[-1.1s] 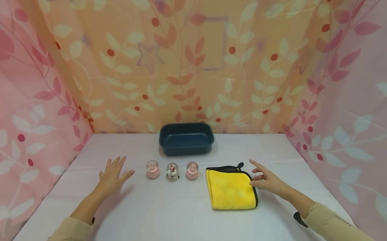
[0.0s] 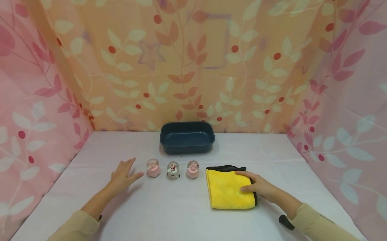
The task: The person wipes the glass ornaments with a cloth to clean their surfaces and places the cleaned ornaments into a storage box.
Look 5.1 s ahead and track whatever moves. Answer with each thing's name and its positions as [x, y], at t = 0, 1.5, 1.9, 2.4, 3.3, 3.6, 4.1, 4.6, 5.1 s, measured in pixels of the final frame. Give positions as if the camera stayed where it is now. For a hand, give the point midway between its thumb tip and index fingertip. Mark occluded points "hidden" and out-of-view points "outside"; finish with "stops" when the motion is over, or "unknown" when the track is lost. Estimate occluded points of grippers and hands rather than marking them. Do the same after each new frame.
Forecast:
glass snow globe with pink base: [154, 168] [153, 168] [153, 167] [149, 158] [163, 146] [167, 145] [186, 146] [196, 143] [197, 150]
yellow cloth with black trim: [231, 188] [236, 185] [239, 176] [238, 167] [237, 151] [232, 148] [222, 144] [219, 139] [209, 140]
left hand: [137, 167] [153, 168] [153, 167] [150, 158] [166, 145] [171, 143] [185, 146] [192, 141] [196, 145]
right hand: [237, 182] [242, 176] [245, 168] [247, 159] [253, 143] [249, 141] [238, 137] [225, 135] [203, 142]

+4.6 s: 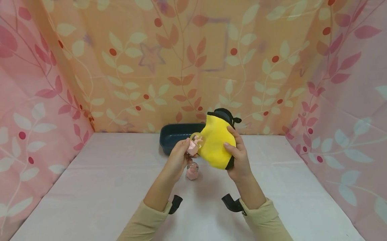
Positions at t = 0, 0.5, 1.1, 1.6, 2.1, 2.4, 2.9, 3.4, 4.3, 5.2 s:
glass snow globe with pink base: [195, 144] [196, 151] [201, 152] [201, 152] [196, 150] [193, 156] [198, 157] [199, 159] [199, 152] [198, 158]
yellow cloth with black trim: [218, 140] [208, 141] [209, 144] [211, 148] [214, 147] [207, 146] [210, 148] [208, 151] [215, 148] [209, 153]
left hand: [191, 142] [195, 146] [196, 149] [197, 149] [194, 147] [195, 150] [197, 154] [196, 153] [199, 152] [193, 156]
right hand: [224, 136] [202, 143] [213, 136] [217, 139] [211, 152] [200, 155] [210, 146] [216, 143] [214, 149] [215, 145]

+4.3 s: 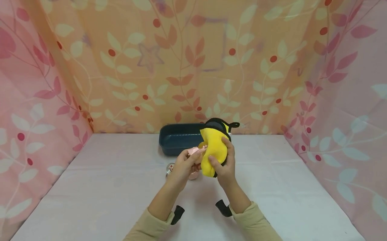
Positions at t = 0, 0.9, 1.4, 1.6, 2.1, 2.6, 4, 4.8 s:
yellow cloth with black trim: [215, 147] [208, 152] [208, 151] [209, 149] [209, 148] [214, 147] [218, 144] [213, 146]
left hand: [199, 152] [192, 156] [190, 149] [189, 145] [197, 152] [200, 152] [193, 149] [197, 152]
right hand: [213, 148] [214, 145] [206, 155] [205, 154] [207, 152] [212, 148] [216, 148] [212, 149]

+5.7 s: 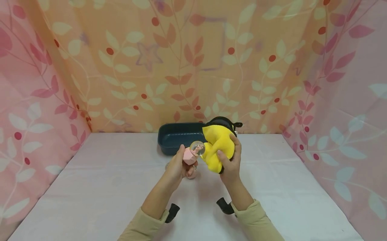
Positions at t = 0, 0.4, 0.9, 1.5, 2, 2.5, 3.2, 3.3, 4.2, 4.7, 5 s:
glass snow globe with pink base: [194, 152] [197, 153] [197, 153] [197, 154] [193, 153] [193, 155] [192, 154] [192, 155] [189, 154] stops
yellow cloth with black trim: [218, 145] [211, 147] [210, 146] [211, 149] [211, 147] [207, 152] [213, 150] [209, 149] [204, 157] [207, 154] [211, 146]
left hand: [189, 152] [199, 157] [196, 153] [193, 155] [190, 153] [192, 155] [189, 155] [191, 155] [189, 153] stops
right hand: [221, 144] [212, 148] [210, 146] [216, 143] [210, 149] [207, 149] [216, 144] [211, 146] [208, 150] [212, 147] [210, 144]

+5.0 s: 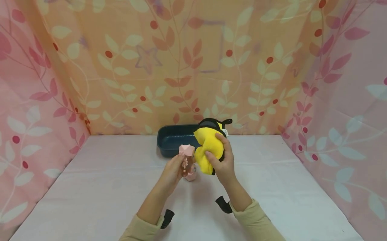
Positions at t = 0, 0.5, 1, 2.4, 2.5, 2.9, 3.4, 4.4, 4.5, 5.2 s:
yellow cloth with black trim: [210, 147] [198, 154] [201, 155] [197, 145] [197, 146] [200, 147] [206, 147] [201, 149] [201, 150] [204, 152]
right hand: [210, 145] [195, 153] [201, 148] [195, 144] [196, 144] [201, 141] [207, 141] [199, 148] [201, 147] [209, 144]

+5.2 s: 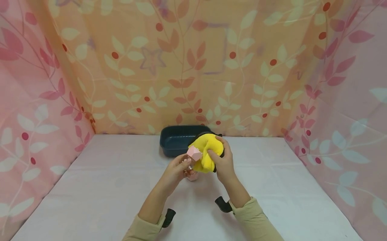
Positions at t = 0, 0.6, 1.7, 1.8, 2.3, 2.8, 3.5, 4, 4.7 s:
yellow cloth with black trim: [207, 152] [203, 151] [204, 155] [206, 156] [203, 153] [209, 153] [201, 159] stops
left hand: [192, 160] [189, 156] [188, 162] [188, 158] [190, 158] [190, 158] [189, 161] [188, 158] [184, 159]
right hand: [211, 144] [201, 153] [208, 149] [210, 148] [201, 154] [214, 146] [203, 151] stops

